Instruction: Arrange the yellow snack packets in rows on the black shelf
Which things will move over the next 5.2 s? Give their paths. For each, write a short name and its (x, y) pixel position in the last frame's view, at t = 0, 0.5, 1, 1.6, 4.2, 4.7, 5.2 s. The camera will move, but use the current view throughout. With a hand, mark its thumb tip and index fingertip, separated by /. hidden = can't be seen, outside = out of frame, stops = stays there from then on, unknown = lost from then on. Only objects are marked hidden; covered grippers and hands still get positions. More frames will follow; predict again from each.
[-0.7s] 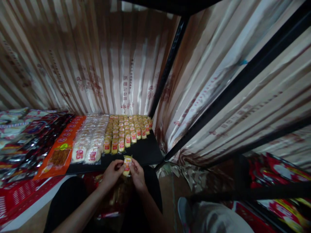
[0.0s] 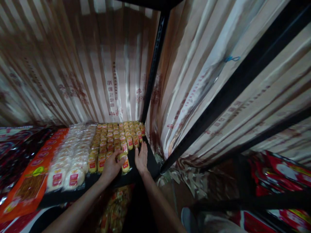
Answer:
yellow snack packet with red label: (124, 162) (133, 143) (143, 130) (144, 132) stops
left hand: (124, 157)/(123, 153) (131, 137)/(130, 133) (145, 129)/(145, 126) (145, 131)/(145, 128) unknown

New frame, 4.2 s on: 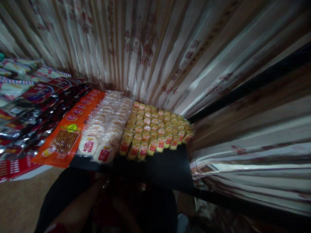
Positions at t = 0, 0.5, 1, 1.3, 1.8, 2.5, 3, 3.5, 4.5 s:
yellow snack packet with red label: hidden hidden hidden (116, 184) (125, 183) (153, 159) (175, 140) (183, 139) (188, 140)

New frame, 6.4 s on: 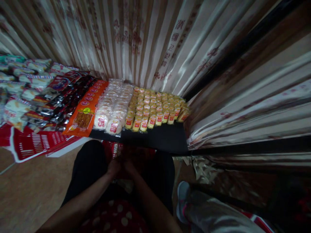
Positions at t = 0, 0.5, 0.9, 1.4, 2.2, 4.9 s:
yellow snack packet with red label: hidden (127, 161) (134, 155) (150, 141) (186, 120) (185, 120)
left hand: (123, 161)/(122, 160) (128, 168)/(128, 158) (131, 161)/(129, 155) (149, 141)/(145, 131) (188, 122)/(189, 119) unknown
right hand: (122, 160)/(118, 160) (132, 160)/(130, 155) (141, 157)/(142, 153) (164, 146)/(164, 138) (184, 135)/(188, 127) unknown

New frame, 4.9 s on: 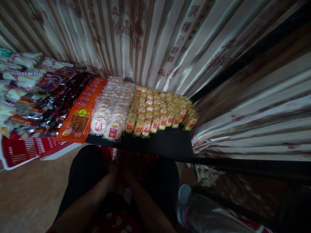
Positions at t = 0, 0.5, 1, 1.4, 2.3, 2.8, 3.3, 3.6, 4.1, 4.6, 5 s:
yellow snack packet with red label: hidden hidden hidden (131, 157) (152, 152) (164, 149) (176, 143) (181, 135) (176, 121) (183, 119) (182, 120)

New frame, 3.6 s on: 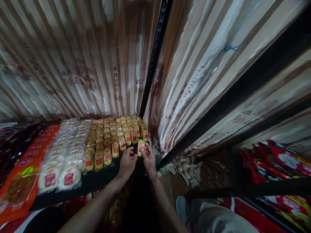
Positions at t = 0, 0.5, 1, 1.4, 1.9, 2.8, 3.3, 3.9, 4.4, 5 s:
yellow snack packet with red label: (141, 148) (134, 137) (139, 133) stops
yellow snack packet with red label: hidden hidden hidden hidden hidden hidden hidden hidden (92, 207) (118, 174)
left hand: (135, 154)/(133, 148) (128, 133)/(126, 133) (139, 132)/(138, 127) (138, 132)/(137, 131) (137, 134)/(137, 130) unknown
right hand: (142, 149)/(144, 143) (136, 146)/(136, 138) (133, 148)/(129, 141) (134, 149)/(133, 140) (139, 148)/(140, 139) (94, 219)/(88, 215) (101, 209)/(97, 205) (98, 202)/(99, 193) (96, 210)/(98, 198) (121, 180)/(122, 168)

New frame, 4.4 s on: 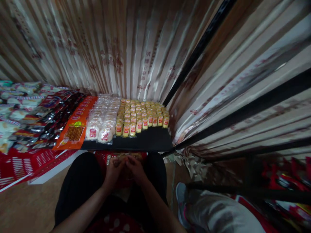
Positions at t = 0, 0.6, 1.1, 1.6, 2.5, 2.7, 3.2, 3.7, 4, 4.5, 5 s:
yellow snack packet with red label: (121, 160) (143, 143) (160, 129) (163, 121) stops
left hand: (124, 160)/(119, 159) (143, 144)/(141, 140) (159, 130)/(160, 126) (162, 122)/(162, 118) (160, 123)/(162, 119) (161, 123)/(163, 119) (160, 123)/(161, 119) stops
right hand: (126, 161)/(125, 156) (147, 147)/(147, 140) (159, 140)/(160, 133) (161, 134)/(163, 125) (166, 131)/(168, 125) (171, 126)/(174, 121) (167, 124)/(169, 118) (173, 115)/(172, 114) (171, 114)/(169, 113) (170, 112)/(168, 111) (171, 112)/(165, 114)

